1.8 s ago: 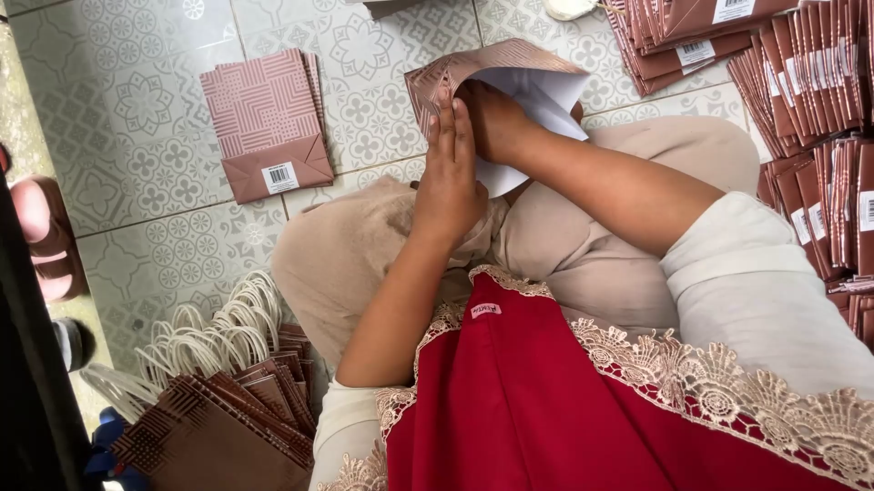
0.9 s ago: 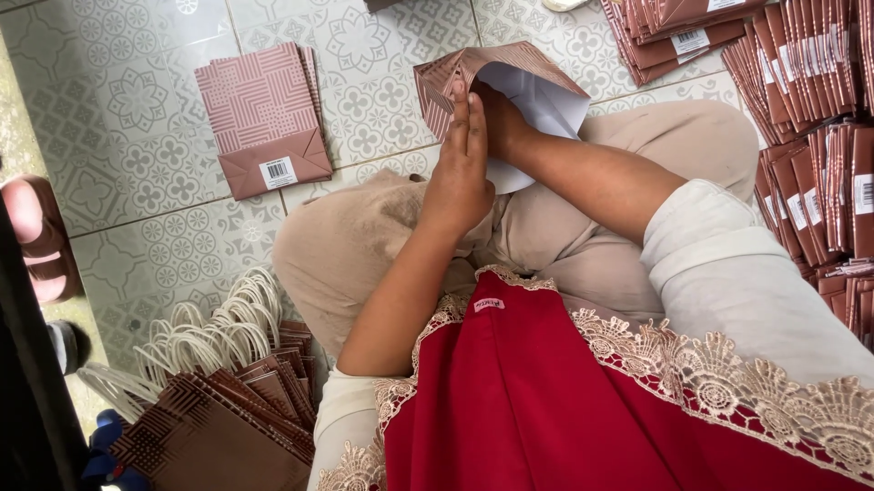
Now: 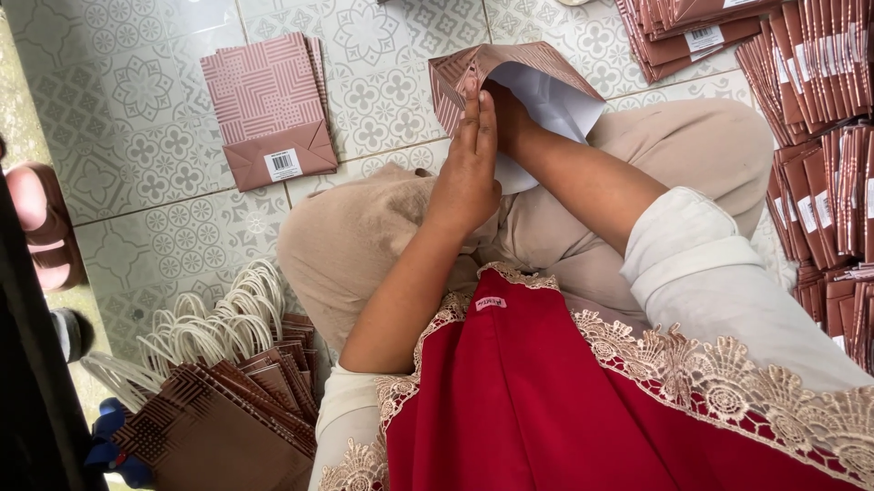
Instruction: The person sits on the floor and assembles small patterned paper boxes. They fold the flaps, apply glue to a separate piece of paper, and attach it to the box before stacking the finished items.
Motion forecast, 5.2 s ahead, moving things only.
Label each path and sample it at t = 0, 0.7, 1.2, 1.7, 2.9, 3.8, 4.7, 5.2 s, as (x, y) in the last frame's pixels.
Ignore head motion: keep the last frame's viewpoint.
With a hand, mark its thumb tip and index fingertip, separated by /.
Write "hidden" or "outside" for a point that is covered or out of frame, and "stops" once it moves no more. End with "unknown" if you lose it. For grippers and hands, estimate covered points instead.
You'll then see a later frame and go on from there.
right hand: (493, 101)/(498, 96) (492, 108)/(491, 96) (489, 113)/(483, 94) (489, 107)/(477, 84) (456, 125)/(465, 95) (466, 124)/(474, 90) (484, 129)/(483, 96) (488, 123)/(479, 89)

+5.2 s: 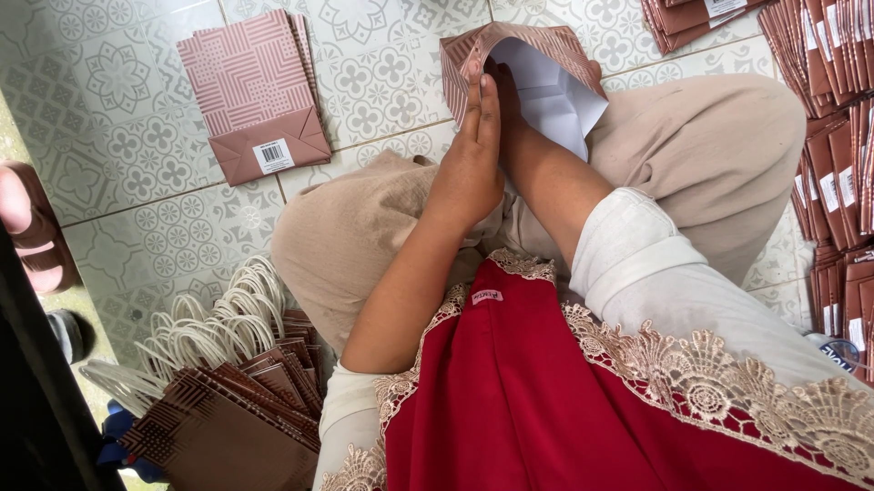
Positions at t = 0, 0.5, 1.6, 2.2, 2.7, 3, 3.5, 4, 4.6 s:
right hand: (490, 106)/(479, 70) (472, 82)/(482, 77) (477, 91)/(486, 71) (483, 95)/(491, 50) (517, 107)/(492, 65) (518, 108)/(502, 74) (557, 155)/(555, 134) (557, 174)/(562, 163) (489, 80)/(499, 81)

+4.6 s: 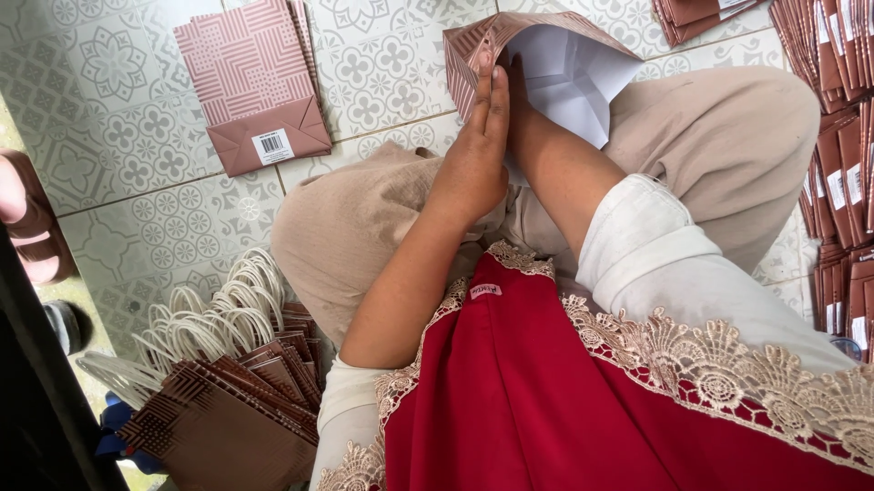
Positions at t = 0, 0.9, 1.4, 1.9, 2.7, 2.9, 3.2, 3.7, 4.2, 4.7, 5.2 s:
pink patterned paper bag: (545, 79) (535, 84) (532, 84) (527, 89) stops
left hand: (478, 160)/(499, 71) (486, 160)/(488, 67) (483, 163)/(484, 69) (472, 164)/(475, 71) (473, 157)/(467, 62) stops
right hand: (494, 69)/(504, 71) (489, 97)/(479, 60) (465, 97)/(468, 104) (451, 79)/(470, 68) (520, 57)/(523, 56) (520, 75)/(525, 66) (467, 94)/(479, 95) (479, 105)/(480, 103) (503, 99)/(500, 100) (516, 89)/(496, 83) (473, 110)/(480, 93)

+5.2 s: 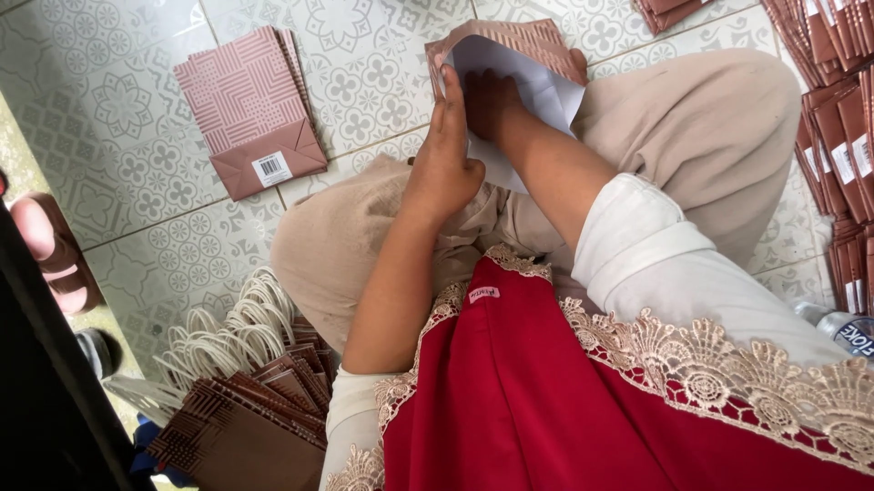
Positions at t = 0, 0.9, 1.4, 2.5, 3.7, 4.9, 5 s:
pink patterned paper bag: (508, 87) (507, 92) (508, 93) (508, 86) (508, 48) (477, 45) (478, 49)
left hand: (463, 165)/(446, 70) (458, 163)/(441, 71) (459, 165)/(442, 72) (465, 165)/(447, 73) (482, 125)/(405, 55) (396, 43)/(416, 67) (394, 48)/(429, 66)
right hand: (462, 112)/(468, 95) (489, 78)/(484, 65) (491, 83)/(483, 68) (454, 113)/(460, 98) (609, 21)/(636, 4) (519, 46)/(523, 8) (519, 47)/(519, 24)

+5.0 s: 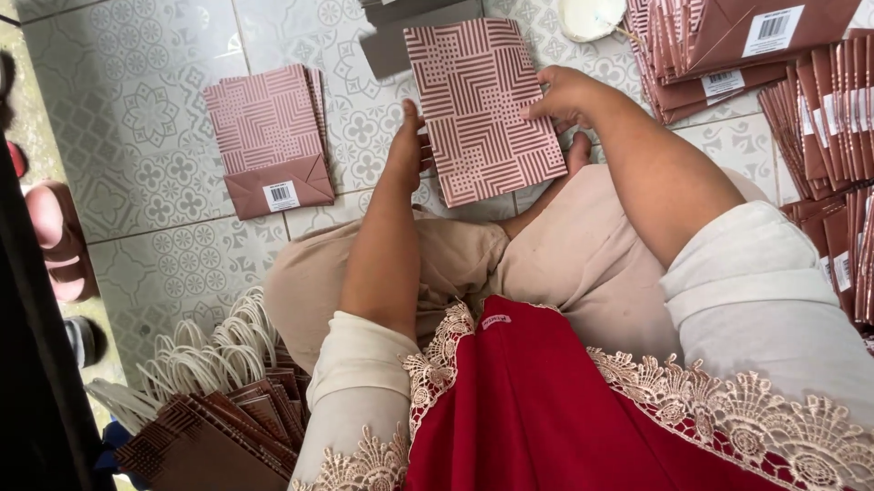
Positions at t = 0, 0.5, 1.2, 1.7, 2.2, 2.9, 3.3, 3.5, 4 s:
pink patterned paper bag: (485, 110) (484, 96) (464, 116) (470, 115) (469, 115) (466, 110) stops
left hand: (404, 102)/(438, 117) (408, 130)/(409, 132) (410, 112)/(377, 95) (495, 191)/(486, 134) (447, 192)/(455, 171) (427, 153)/(428, 155) (426, 146)/(413, 134) (411, 162)/(406, 121) (457, 198)/(458, 151)
right hand: (523, 115)/(527, 92) (531, 98)/(538, 68) (454, 174)/(440, 106) (542, 161)/(529, 137) (528, 173)/(517, 160) (528, 130)/(541, 117) (525, 120)/(528, 108) (524, 126)/(529, 111) (545, 173)/(526, 141)

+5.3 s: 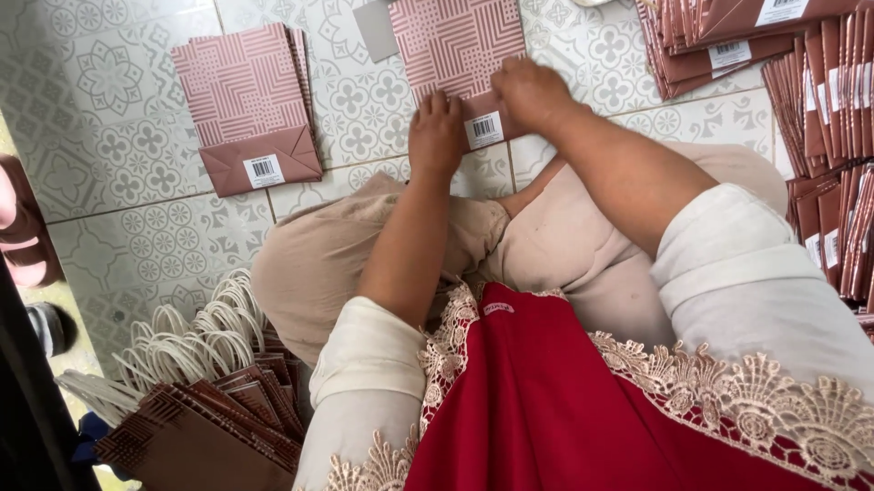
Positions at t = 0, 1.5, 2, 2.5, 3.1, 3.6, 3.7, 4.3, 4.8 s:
pink patterned paper bag: (462, 65) outside outside outside stops
grey cardboard strip: (376, 30) (376, 30) (376, 30) (376, 30) (478, 47) (481, 59) (479, 62) (480, 54) (478, 52)
left hand: (450, 129)/(453, 102) (755, 30)/outside (648, 90)/(688, 39) (390, 90)/(378, 48) (456, 122)/(464, 111) (437, 141)/(444, 105) (439, 143)/(445, 107) (453, 139)/(452, 110) (458, 144)/(455, 106)

